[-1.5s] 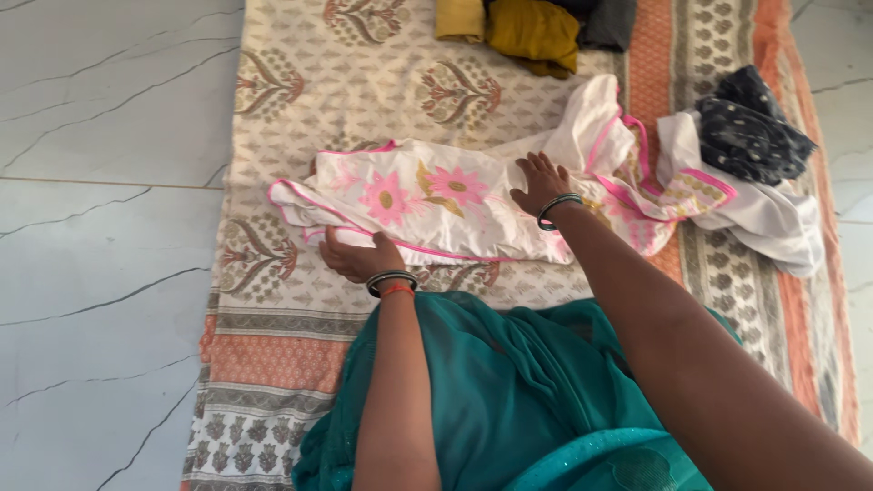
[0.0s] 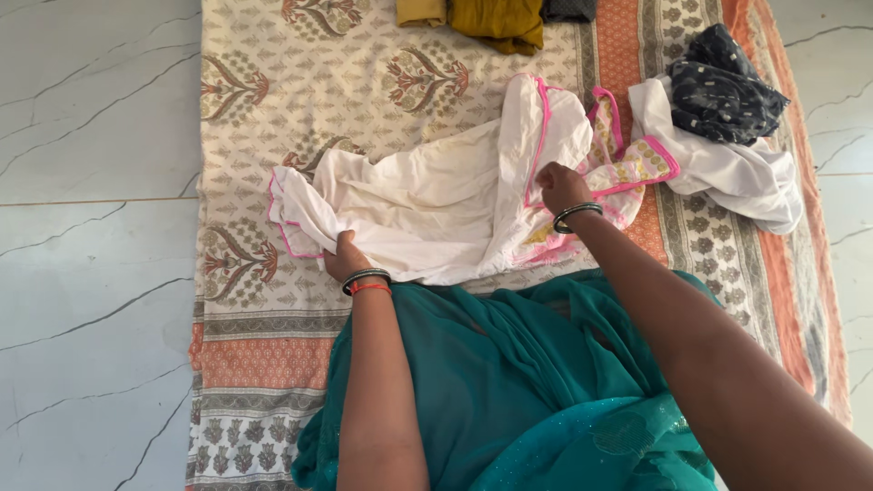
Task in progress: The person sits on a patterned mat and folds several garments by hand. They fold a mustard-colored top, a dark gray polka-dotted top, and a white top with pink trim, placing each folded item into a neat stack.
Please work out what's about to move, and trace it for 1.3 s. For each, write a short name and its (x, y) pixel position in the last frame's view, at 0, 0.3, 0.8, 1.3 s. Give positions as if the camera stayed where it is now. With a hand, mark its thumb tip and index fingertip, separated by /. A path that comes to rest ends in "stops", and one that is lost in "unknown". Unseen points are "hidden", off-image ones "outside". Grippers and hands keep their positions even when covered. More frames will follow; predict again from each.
white top with pink trim: (471, 198) (473, 196) (464, 192) (440, 39)
left hand: (346, 231)/(341, 231) (344, 231)/(337, 231) (332, 207)/(343, 212) (221, 124)/(225, 92)
right hand: (546, 183)/(542, 180) (525, 199)/(532, 194) (573, 154)/(568, 161) outside

